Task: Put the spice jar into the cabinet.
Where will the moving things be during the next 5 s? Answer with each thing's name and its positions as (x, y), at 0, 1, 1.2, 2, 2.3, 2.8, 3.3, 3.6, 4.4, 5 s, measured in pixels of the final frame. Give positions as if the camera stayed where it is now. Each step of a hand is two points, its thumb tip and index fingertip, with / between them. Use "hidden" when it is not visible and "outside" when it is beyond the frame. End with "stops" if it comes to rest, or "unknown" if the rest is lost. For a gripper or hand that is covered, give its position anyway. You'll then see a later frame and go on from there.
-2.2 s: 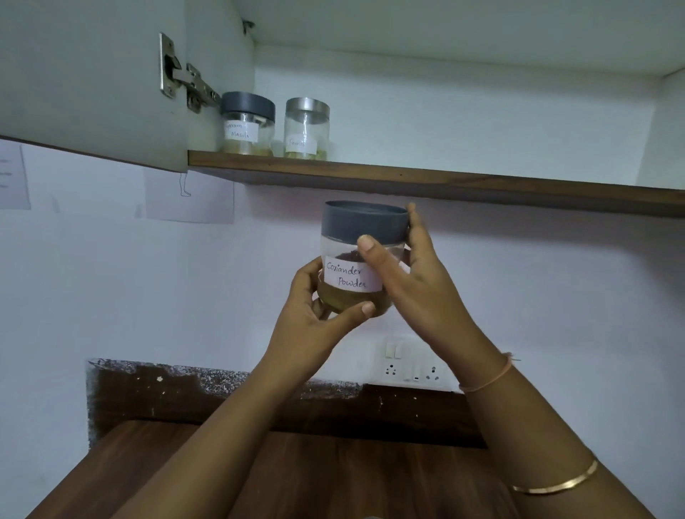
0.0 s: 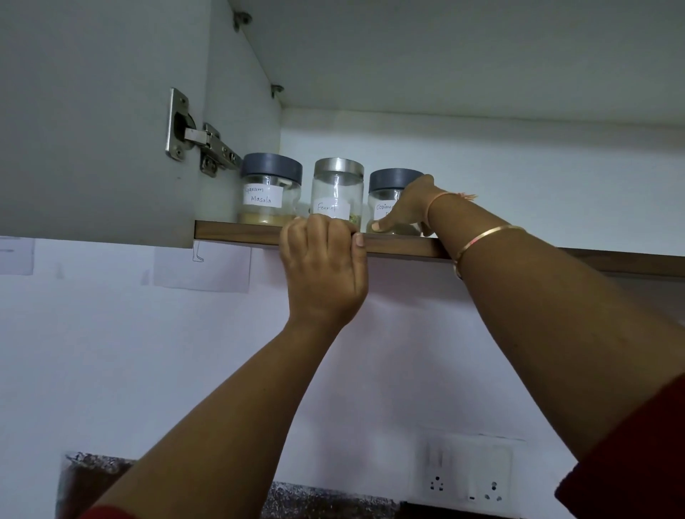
steel-lidded black pepper jar: hidden hidden hidden outside outside outside outside outside (346, 480) (351, 475)
left hand: (346, 233)/(340, 237) (356, 263)/(345, 232) (380, 299)/(363, 260) outside outside outside outside outside outside/(327, 462) outside/(300, 439)
right hand: (381, 219)/(401, 201) (413, 237)/(422, 259) (406, 301)/(417, 245) outside outside outside outside outside/(379, 490) (387, 450)/(355, 447) (418, 451)/(356, 419)

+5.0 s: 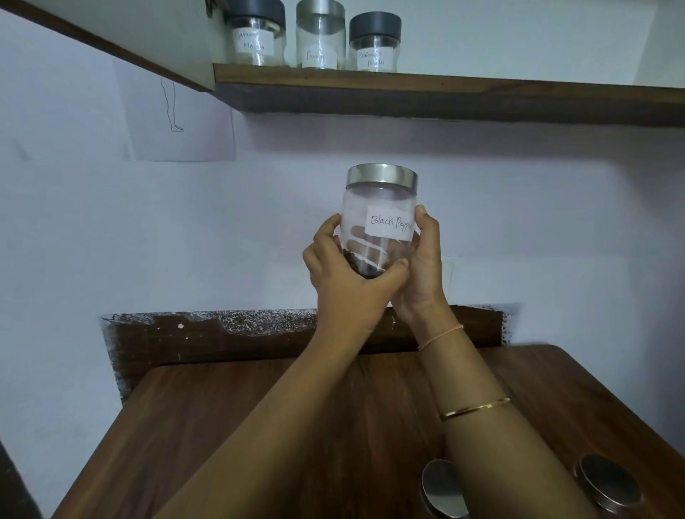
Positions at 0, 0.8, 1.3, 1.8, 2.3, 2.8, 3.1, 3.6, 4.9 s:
steel-lidded black pepper jar: (379, 219) (412, 193) (455, 149) (492, 20) (450, 30) (433, 50) (424, 54) stops
left hand: (407, 265)/(343, 212) (439, 239)/(385, 189) (469, 193)/(416, 135) (445, 80)/(427, 55) (405, 78)/(387, 88) (400, 76)/(384, 83) (401, 75)/(383, 83) (398, 78)/(387, 86) (406, 365)/(387, 335)
right hand: (413, 209)/(369, 209) (448, 171)/(414, 173) (446, 152)/(462, 131) (482, 13)/outside (437, 26)/(459, 22) (418, 60)/(435, 50) (410, 59)/(430, 51) (420, 80)/(427, 73) (428, 343)/(435, 319)

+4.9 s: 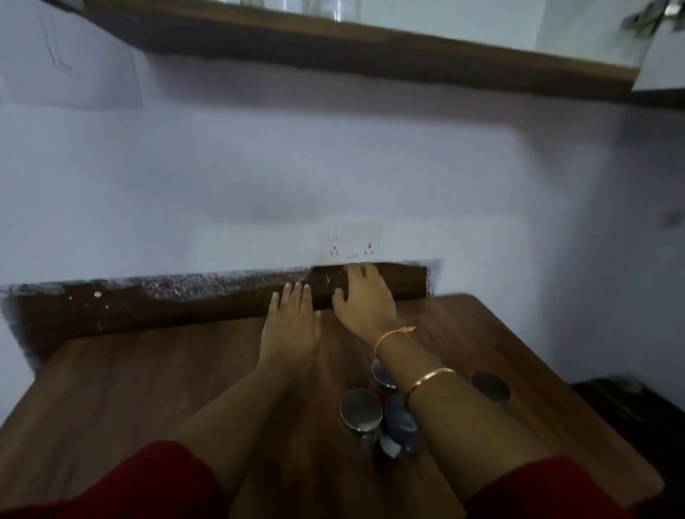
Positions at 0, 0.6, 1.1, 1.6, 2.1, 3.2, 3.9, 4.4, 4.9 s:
steel-lidded cinnamon jar: (361, 425) (361, 425) (349, 407) (329, 283) (331, 193) (297, 112) (324, 110) (387, 109) (422, 60)
left hand: (317, 309)/(306, 287) (323, 392)/(312, 368) (314, 371)/(305, 361) (301, 281)/(329, 289) (301, 202)/(342, 218) (321, 146)/(272, 131) (314, 144)/(314, 141) (369, 139)/(377, 140) (419, 78)/(388, 89)
right hand: (338, 289)/(347, 269) (341, 438)/(355, 388) (339, 404)/(344, 367) (328, 272)/(327, 243) (349, 169)/(357, 150) (349, 105)/(312, 102) (384, 72)/(339, 90) (440, 64)/(396, 85) (407, 67)/(431, 37)

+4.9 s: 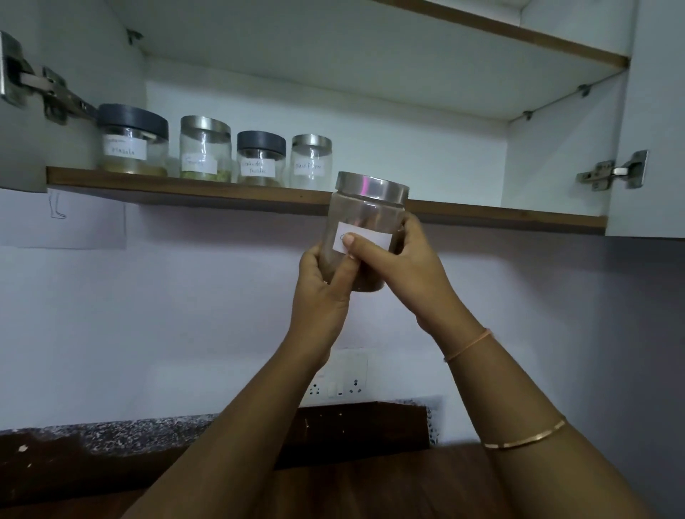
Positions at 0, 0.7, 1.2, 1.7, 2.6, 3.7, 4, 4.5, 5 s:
steel-lidded cinnamon jar: (362, 231) (381, 154) (364, 161) (355, 166) stops
left hand: (363, 245)/(342, 245) (346, 214)/(338, 194) (345, 199)/(338, 194) (341, 199)/(336, 193) (342, 208)/(339, 199) (324, 496)/(320, 450) outside outside outside
right hand: (348, 235)/(375, 206) (377, 152)/(402, 132) (360, 164)/(377, 157) (349, 175)/(361, 181) (374, 195)/(379, 192) (344, 489)/(352, 446) outside outside outside

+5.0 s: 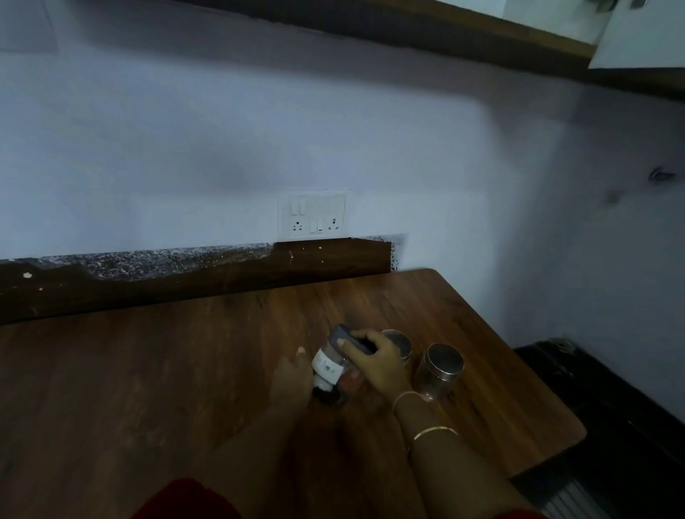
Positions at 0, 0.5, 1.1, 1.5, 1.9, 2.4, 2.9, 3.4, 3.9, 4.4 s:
grey-lidded black pepper jar: (338, 364) (312, 249) (313, 163) (339, 143) (370, 141) (400, 124) (420, 113) (423, 101) outside outside
left hand: (304, 351)/(302, 364) (274, 249)/(308, 245) (286, 195)/(272, 188) (329, 179)/(289, 169) (337, 170)/(314, 163) (340, 152)/(355, 137) (363, 136)/(392, 126) (371, 117)/(371, 117) (401, 15)/outside (398, 9)/outside
right hand: (339, 346)/(346, 336) (323, 231)/(345, 210) (348, 124)/(312, 144) (383, 111)/(318, 122) (404, 110)/(351, 116) (418, 92)/(406, 84) (414, 101)/(428, 73) (404, 106)/(432, 75) outside outside

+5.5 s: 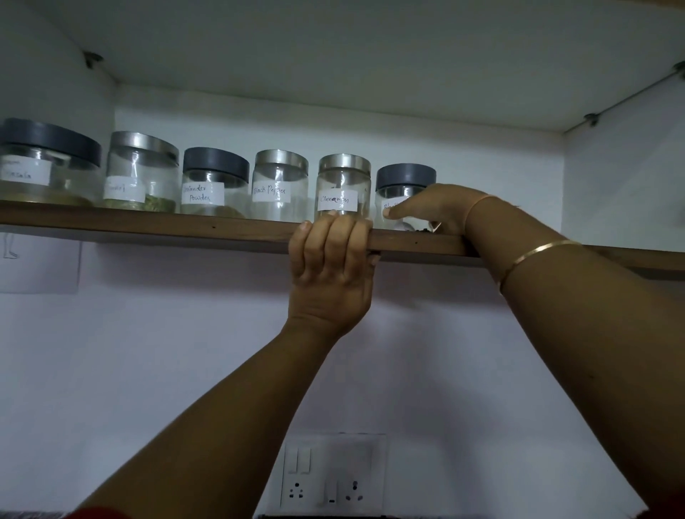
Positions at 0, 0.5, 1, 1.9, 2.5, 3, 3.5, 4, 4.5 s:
steel-lidded red chilli powder jar: outside outside outside outside outside outside outside (289, 492) (296, 424)
left hand: (367, 247)/(356, 216) (352, 266)/(350, 219) (347, 289)/(349, 242) outside outside outside outside outside outside/(239, 431)
right hand: (383, 213)/(393, 211) (414, 227)/(418, 217) (418, 243)/(411, 249) outside outside outside outside (340, 426)/(379, 372) (415, 333)/(323, 336)

